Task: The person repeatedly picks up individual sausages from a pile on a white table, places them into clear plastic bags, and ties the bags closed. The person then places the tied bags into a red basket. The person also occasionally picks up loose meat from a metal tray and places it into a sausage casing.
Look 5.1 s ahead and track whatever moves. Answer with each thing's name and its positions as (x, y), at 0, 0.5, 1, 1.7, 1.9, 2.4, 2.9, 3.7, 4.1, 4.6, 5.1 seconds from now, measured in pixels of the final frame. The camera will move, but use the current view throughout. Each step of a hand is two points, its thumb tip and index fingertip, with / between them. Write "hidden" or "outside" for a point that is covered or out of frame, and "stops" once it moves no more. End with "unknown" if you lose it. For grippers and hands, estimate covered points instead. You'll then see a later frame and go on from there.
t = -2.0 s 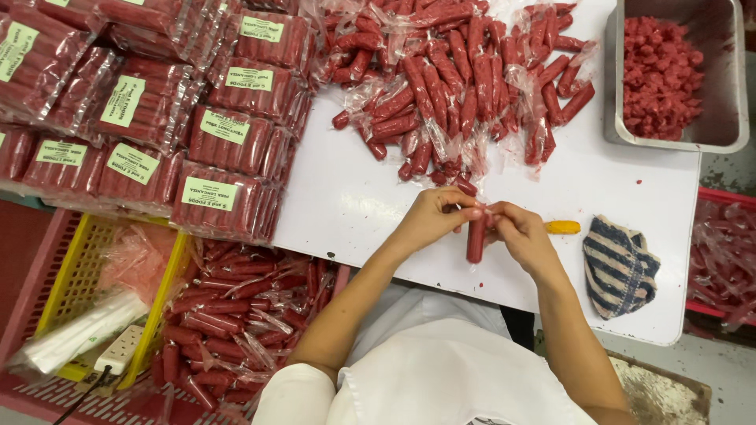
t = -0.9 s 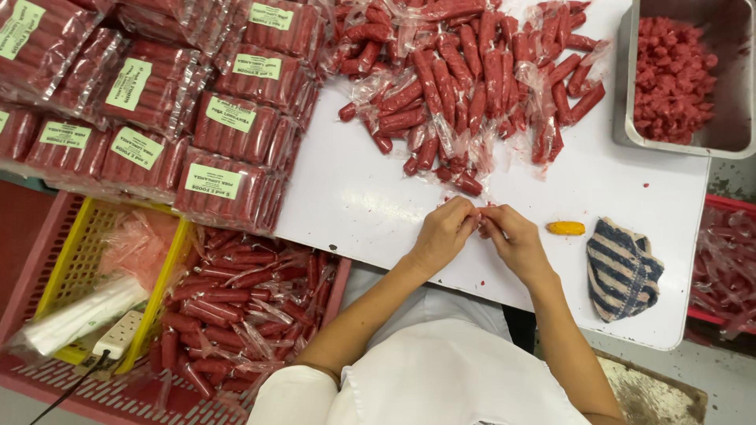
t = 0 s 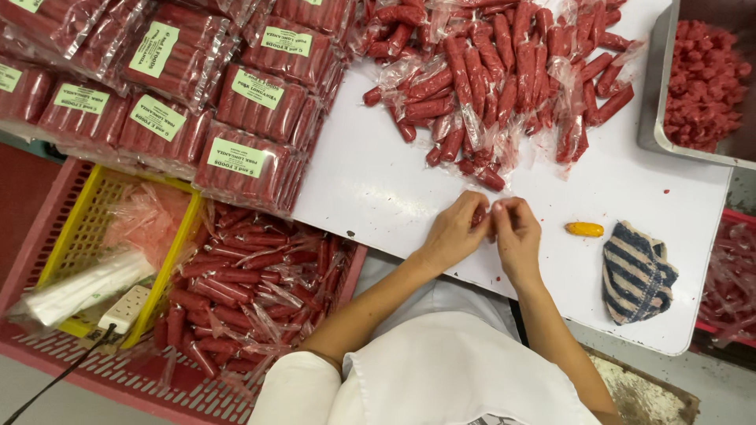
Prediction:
red sausage in clear wrap: (481, 217) (329, 256) (191, 282) hidden hidden hidden hidden hidden hidden hidden hidden
red sausage in clear wrap: (484, 176) (487, 180) (510, 223) (505, 266) (456, 166) (511, 188) (513, 206) (486, 218) (517, 216) hidden hidden
red sausage in clear wrap: hidden hidden hidden hidden hidden hidden hidden hidden (491, 177) (491, 177) (427, 185)
left hand: (489, 216)/(486, 207) (344, 254)/(339, 249) (519, 197)/(530, 198) (532, 235)/(536, 275) (493, 188)/(489, 188) (492, 189)/(488, 184) (517, 208)/(512, 206) (488, 210)/(486, 215) (523, 217)/(522, 217) (396, 193)/(403, 192) (431, 186)/(436, 162)
right hand: (497, 204)/(494, 208) (490, 192)/(501, 181) (501, 264)/(510, 243) (523, 171)/(503, 174) (537, 187)/(527, 184) (501, 212)/(497, 210) (527, 201)/(516, 201) (490, 210)/(487, 206) (534, 203)/(531, 207) (499, 190)/(487, 198) (459, 205)/(445, 181)

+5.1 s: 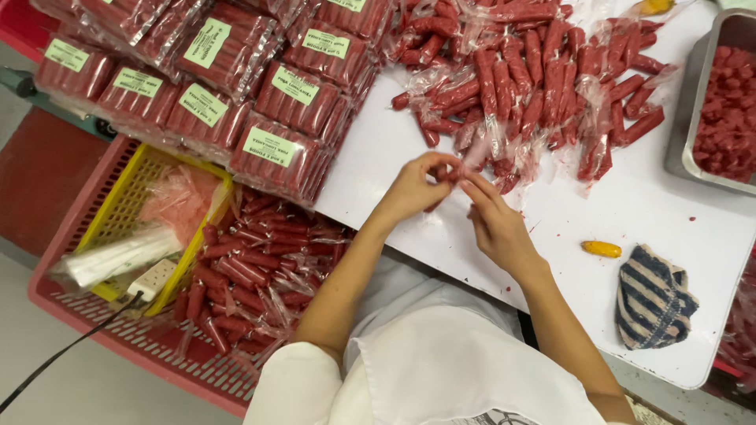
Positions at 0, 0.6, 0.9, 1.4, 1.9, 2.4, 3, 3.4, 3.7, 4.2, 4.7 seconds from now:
red sausage in clear wrap: (444, 185) (531, 279) (510, 181) (531, 222) (512, 234) (505, 223) (548, 228) (395, 237) hidden hidden hidden
red sausage in clear wrap: hidden hidden hidden hidden hidden hidden hidden hidden hidden (511, 205) (521, 233)
red sausage in clear wrap: (641, 126) (641, 126) (641, 126) (641, 126) (641, 126) (641, 126) (641, 126) (628, 116) (618, 108) (604, 185) (604, 186)
bunch of wrapped red sausages: (597, 144) (597, 144) (597, 144) (597, 144) (597, 144) (597, 144) (597, 144) (597, 144) (588, 153) (527, 152) (505, 156)
left hand: (448, 187)/(455, 164) (570, 263)/(555, 283) (514, 223)/(515, 226) (531, 233)/(536, 220) (523, 223)/(523, 219) (502, 216)/(503, 218) (559, 221)/(558, 227) (403, 240)/(396, 250) (402, 236)/(400, 226) (486, 195)/(490, 154) (544, 211)/(554, 218)
right hand: (473, 207)/(462, 181) (558, 250)/(565, 233) (546, 219)/(546, 227) (552, 227)/(548, 235) (536, 228)/(536, 215) (510, 219)/(505, 208) (586, 197)/(578, 202) (650, 73)/(661, 43) (622, 107)/(622, 115) (543, 174)/(543, 161) (576, 174)/(567, 161)

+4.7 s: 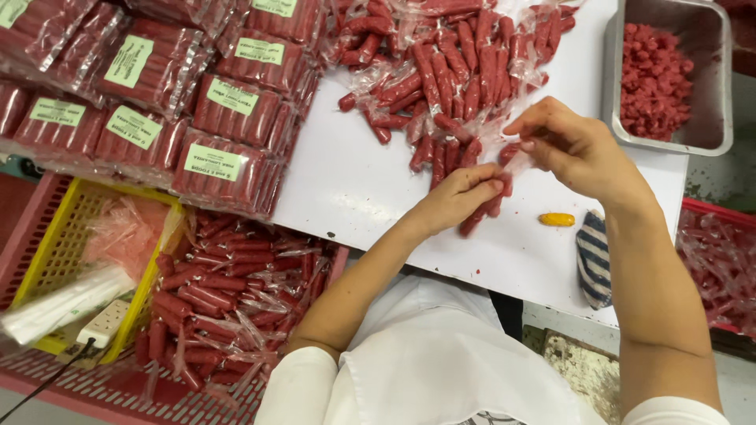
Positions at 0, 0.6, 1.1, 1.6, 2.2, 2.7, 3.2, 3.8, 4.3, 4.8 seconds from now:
red sausage in clear wrap: (482, 209) (522, 226) (455, 157) (465, 206) (526, 204) (500, 172) (526, 176) (529, 183) (530, 199) (496, 218)
left hand: (500, 185)/(511, 191) (556, 188)/(553, 203) (460, 184)/(455, 181) (478, 187)/(489, 185) (554, 186)/(542, 196) (505, 147)/(514, 161) (517, 143)/(528, 145) (525, 148)/(537, 151) (537, 206)/(539, 204) (500, 218)/(499, 208)
right hand: (524, 144)/(513, 132) (560, 144)/(557, 154) (505, 140)/(508, 156) (534, 169)/(516, 133) (546, 193)/(555, 197) (660, 107)/(652, 108) (566, 221)/(566, 198) (553, 219)/(551, 195) (554, 209)/(550, 179) (512, 224)/(512, 223)

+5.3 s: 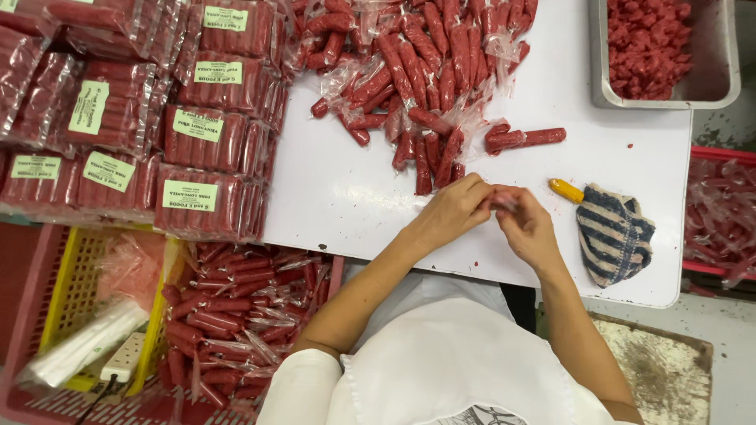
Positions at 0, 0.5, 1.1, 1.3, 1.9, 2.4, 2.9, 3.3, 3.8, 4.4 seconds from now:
red sausage in clear wrap: (494, 201) (476, 217) (467, 205) (465, 199) (471, 207) hidden hidden hidden hidden hidden
red sausage in clear wrap: (450, 157) (450, 157) (450, 157) (450, 157) (450, 157) (447, 176) (473, 204) (480, 180) (517, 199) (427, 172)
left hand: (490, 203)/(491, 197) (481, 199)/(480, 203) (467, 198)/(466, 200) (474, 200)/(469, 199) (474, 201)/(478, 204) (449, 181)/(436, 142) (489, 182)/(497, 196) (483, 180)/(486, 186) (557, 162)/(545, 172) (427, 202)/(428, 198)
right hand: (496, 211)/(497, 198) (485, 199)/(479, 188) (477, 185)/(469, 189) (476, 200)/(472, 191) (506, 145)/(505, 148) (471, 150)/(464, 149) (534, 170)/(521, 134) (490, 182)/(500, 176) (634, 117)/(634, 127) (467, 193)/(449, 183)

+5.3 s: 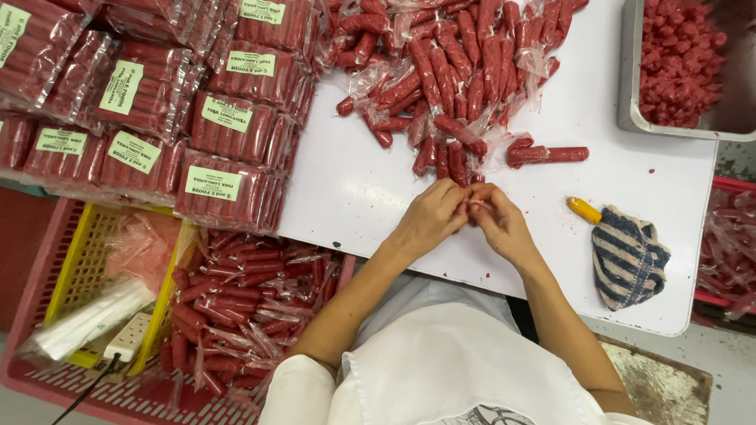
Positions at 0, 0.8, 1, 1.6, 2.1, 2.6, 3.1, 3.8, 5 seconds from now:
red sausage in clear wrap: (468, 207) (475, 217) (488, 223) (496, 219) (346, 242) hidden hidden hidden hidden
red sausage in clear wrap: (477, 179) (477, 179) (477, 179) (477, 179) (474, 206) (519, 251) (491, 195) (558, 198) (524, 213)
left hand: (465, 203)/(464, 201) (476, 206)/(483, 209) (491, 229)/(491, 221) (500, 218)/(503, 216) (364, 245)/(371, 246) (550, 228)/(534, 248) (494, 179)/(507, 181) (576, 172)/(565, 179) (517, 194)/(516, 189)
right hand: (474, 208)/(469, 204) (479, 208)/(478, 203) (492, 199)/(487, 206) (535, 191)/(525, 198) (489, 223)/(485, 219) (588, 178)/(586, 194) (509, 196)/(494, 164) (634, 146)/(633, 144) (535, 203)/(519, 200)

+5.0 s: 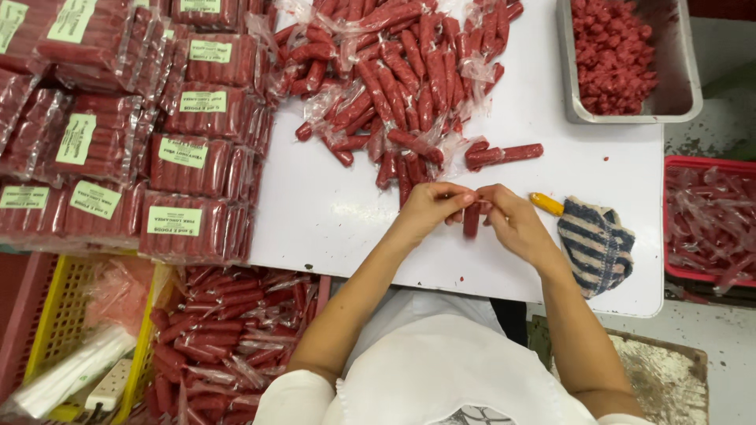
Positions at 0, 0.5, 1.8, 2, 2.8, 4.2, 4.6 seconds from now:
red sausage in clear wrap: (471, 217) (464, 204) (418, 228) (250, 293) (140, 325) stops
red sausage in clear wrap: (477, 150) (477, 150) (477, 150) (473, 158) (431, 220) (453, 167) (455, 146)
left hand: (472, 198)/(472, 193) (462, 205)/(459, 203) (427, 222)/(432, 221) (304, 277)/(288, 282) (440, 194)/(449, 206) (466, 125)/(459, 140) (449, 104)/(453, 116)
right hand: (489, 205)/(475, 205) (469, 206)/(468, 189) (469, 150)/(467, 152) (471, 143)/(476, 145) (496, 154)/(491, 137) (489, 125)/(487, 123) (615, 92)/(613, 67)

